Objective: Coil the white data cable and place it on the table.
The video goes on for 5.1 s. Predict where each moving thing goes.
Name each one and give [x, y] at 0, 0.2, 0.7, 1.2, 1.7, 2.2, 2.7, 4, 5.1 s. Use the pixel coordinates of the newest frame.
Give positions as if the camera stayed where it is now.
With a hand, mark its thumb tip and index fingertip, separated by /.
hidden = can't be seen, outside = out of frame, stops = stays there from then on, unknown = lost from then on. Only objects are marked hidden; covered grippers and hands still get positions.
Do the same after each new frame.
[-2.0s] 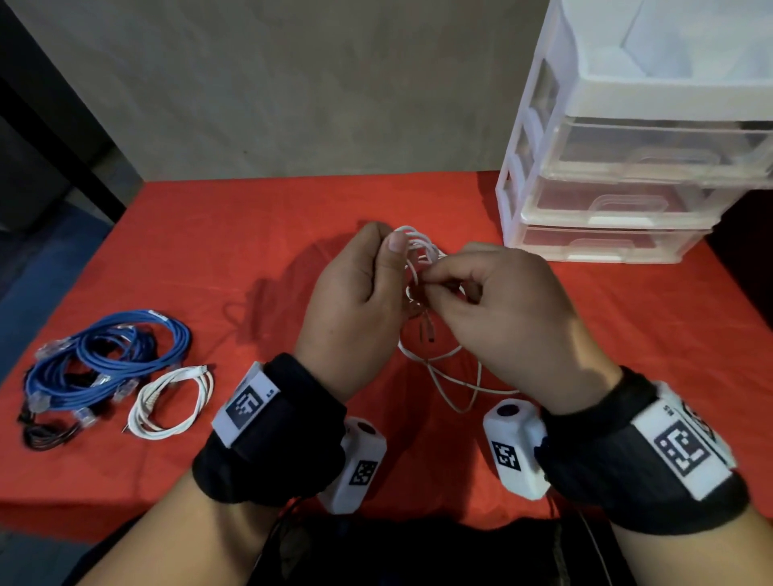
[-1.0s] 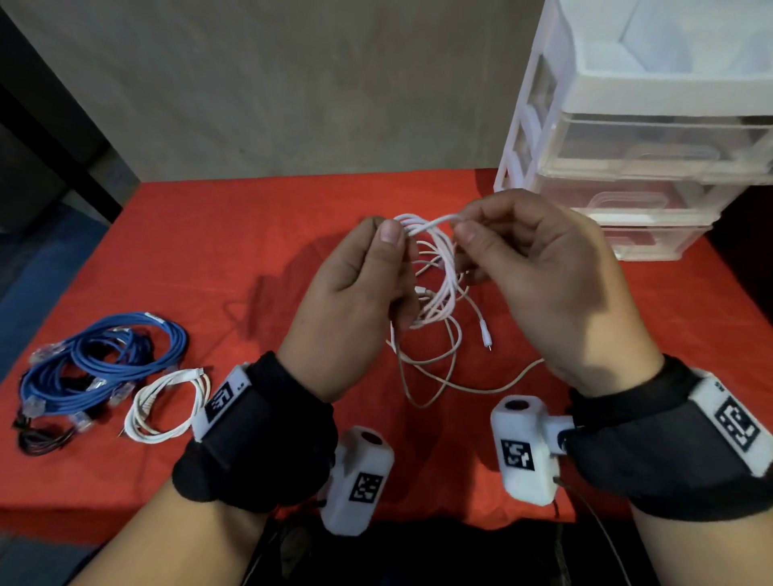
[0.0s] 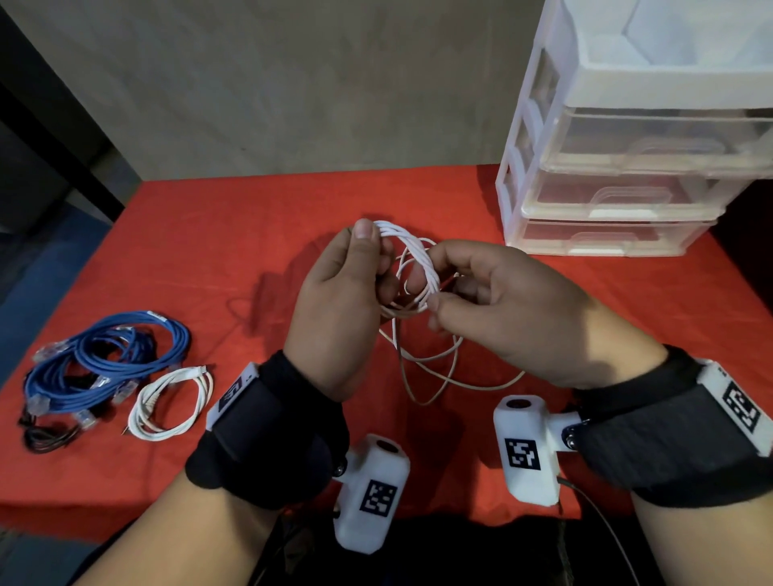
white data cable: [405, 263] [409, 266] [439, 265] [265, 299] [193, 357] stops
cream USB cable: [444, 362] [444, 362] [444, 362] [444, 362] [410, 378] [450, 266] [418, 212] [440, 173] [430, 255]
left hand: [371, 222]/[395, 249] [387, 222]/[415, 255] [405, 255]/[421, 246] [228, 294]/[226, 269] [155, 319]/[149, 335] [422, 243]/[431, 227] [316, 200]/[328, 234] [397, 246]/[399, 231] [403, 235]/[428, 294]
right hand: [429, 299]/[410, 290] [419, 280]/[412, 270] [456, 245]/[445, 252] [441, 394]/[450, 375] [454, 424]/[445, 395] [449, 245]/[443, 257] [520, 208]/[516, 206] [501, 198]/[482, 209] [442, 265]/[429, 259]

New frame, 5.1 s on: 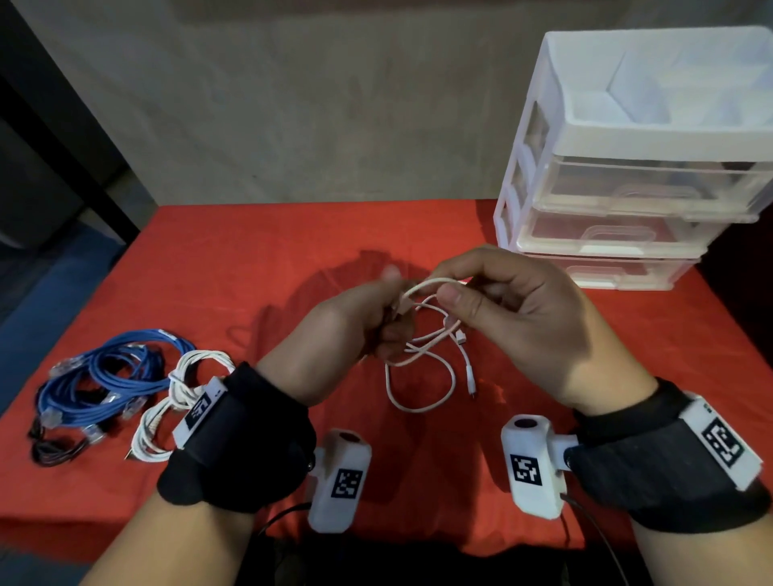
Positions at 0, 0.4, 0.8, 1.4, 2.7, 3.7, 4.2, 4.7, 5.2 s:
cream USB cable: [429, 290] [447, 318] [403, 295] [414, 276] [428, 289] [438, 309] [393, 260] [372, 289] [416, 309]
left hand: [405, 267]/[427, 322] [419, 278]/[443, 244] [388, 262]/[415, 224] [387, 262]/[410, 243] [406, 287]/[425, 273] [418, 283]/[430, 324] [346, 230]/[362, 248] [356, 239]/[375, 258] [404, 271]/[414, 305]
right hand: [440, 295]/[428, 289] [444, 281]/[436, 291] [432, 291]/[424, 265] [437, 281]/[429, 275] [444, 285]/[424, 269] [451, 281]/[461, 286] [446, 298]/[447, 325] [398, 364]/[421, 377] [430, 324]/[430, 330]

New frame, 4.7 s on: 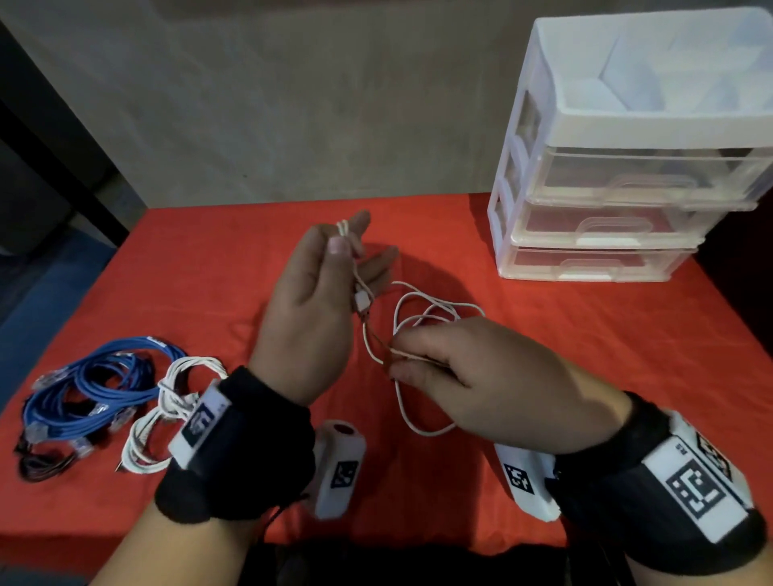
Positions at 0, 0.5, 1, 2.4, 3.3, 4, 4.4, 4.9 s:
cream USB cable: [362, 290] [408, 309] [400, 260] [379, 270] [418, 288] [405, 276] [350, 256] [376, 267]
left hand: [343, 238]/[364, 257] [394, 270]/[406, 304] [357, 238]/[366, 244] [339, 236]/[353, 250] [385, 249]/[403, 277] [358, 245]/[380, 269] [314, 228]/[329, 240] [340, 238]/[361, 246]
right hand: [391, 366]/[415, 378] [422, 325]/[422, 330] [460, 265]/[452, 283] [461, 320]/[469, 333] [514, 237]/[509, 234] [417, 333]/[418, 313] [494, 266]/[492, 275] [464, 272]/[459, 276]

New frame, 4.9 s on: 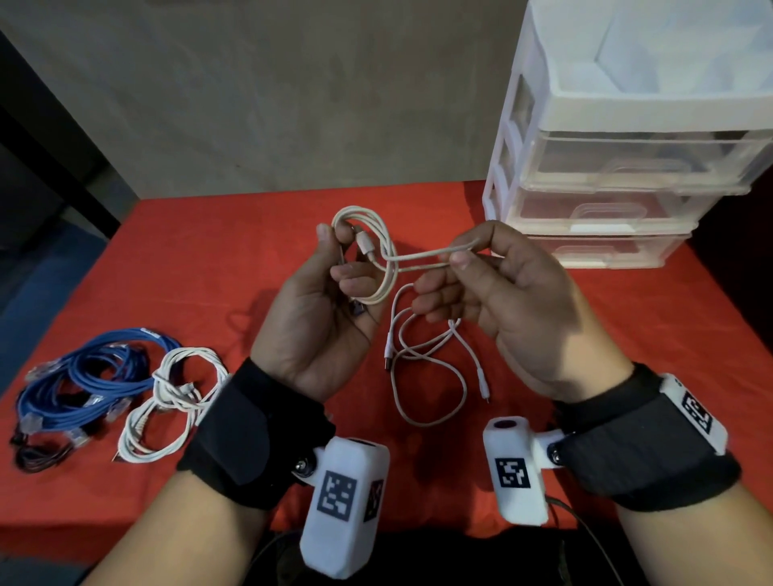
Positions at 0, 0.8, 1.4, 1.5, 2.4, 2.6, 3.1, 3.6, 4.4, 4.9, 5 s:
cream USB cable: [368, 254] [418, 291] [414, 309] [406, 309] [437, 316] [447, 314] [409, 279] [410, 287] [398, 275] [406, 287] [406, 282]
left hand: [332, 225]/[353, 232] [389, 243]/[420, 269] [393, 256]/[422, 301] [383, 252]/[410, 296] [428, 274]/[428, 281] [446, 295]/[455, 273] [405, 262]/[421, 251] [396, 265]/[408, 266] [391, 254]/[396, 259] [383, 249]/[399, 265] [376, 246]/[394, 263]
right hand: [457, 258]/[452, 262] [405, 287]/[424, 271] [522, 205]/[538, 200] [500, 224]/[513, 218] [450, 247]/[444, 267] [448, 246]/[463, 279] [432, 288]/[442, 257] [437, 281]/[424, 275] [437, 265]/[425, 282] [451, 276]/[443, 268] [444, 280]/[435, 272]

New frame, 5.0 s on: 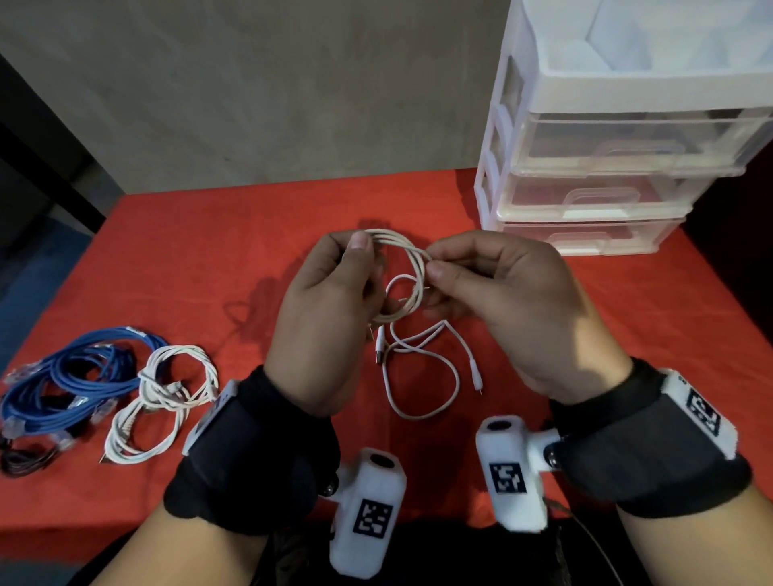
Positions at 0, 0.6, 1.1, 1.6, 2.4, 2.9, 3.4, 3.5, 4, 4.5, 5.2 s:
cream USB cable: [393, 273] [392, 252] [392, 264] [394, 266] [174, 340] stops
white data cable: [423, 348] [423, 348] [423, 348] [423, 348] [423, 348] [393, 383] [401, 310] [411, 314] [437, 295] [342, 168] [323, 213]
left hand: [361, 237]/[381, 253] [355, 233]/[376, 241] [366, 233]/[388, 243] [362, 247]/[377, 235] [146, 305]/[113, 322] [373, 354]/[397, 354] [395, 284]/[362, 301] [381, 267]/[334, 289] [236, 234]/[191, 302] [106, 111]/[153, 187] [211, 172]/[244, 192]
right hand: [432, 270]/[423, 262] [423, 264]/[414, 245] [410, 279]/[397, 266] [423, 262]/[416, 257] [383, 453]/[377, 416] [391, 353]/[394, 352] [509, 297]/[596, 309] [518, 289]/[623, 308] [689, 206]/outside [656, 36]/[673, 105] [428, 235]/[437, 185]

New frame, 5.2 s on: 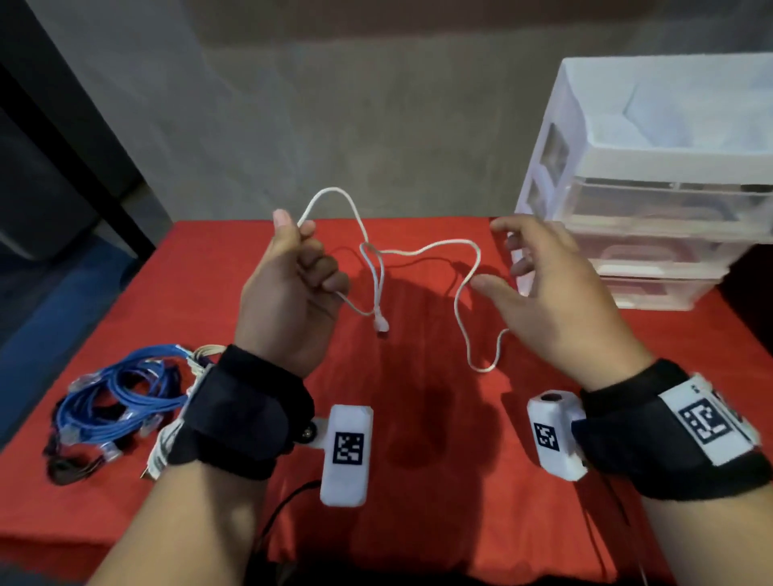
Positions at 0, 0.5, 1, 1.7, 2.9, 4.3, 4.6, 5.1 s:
white data cable: [377, 254] [400, 319] [438, 317] [437, 336] [433, 309] [432, 290] [425, 305] [408, 307]
left hand: [285, 212]/[312, 232] [343, 248]/[376, 262] [405, 269]/[402, 275] [414, 285]/[427, 298] [402, 276]/[417, 305] [395, 263]/[415, 276] [392, 273]/[405, 252] [374, 257]/[397, 269]
right hand: [473, 281]/[485, 235] [418, 305]/[420, 304] [462, 268]/[458, 271] [447, 296]/[428, 298] [466, 290]/[466, 318] [429, 306]/[424, 316] [431, 318]/[433, 328] [470, 311]/[469, 324]

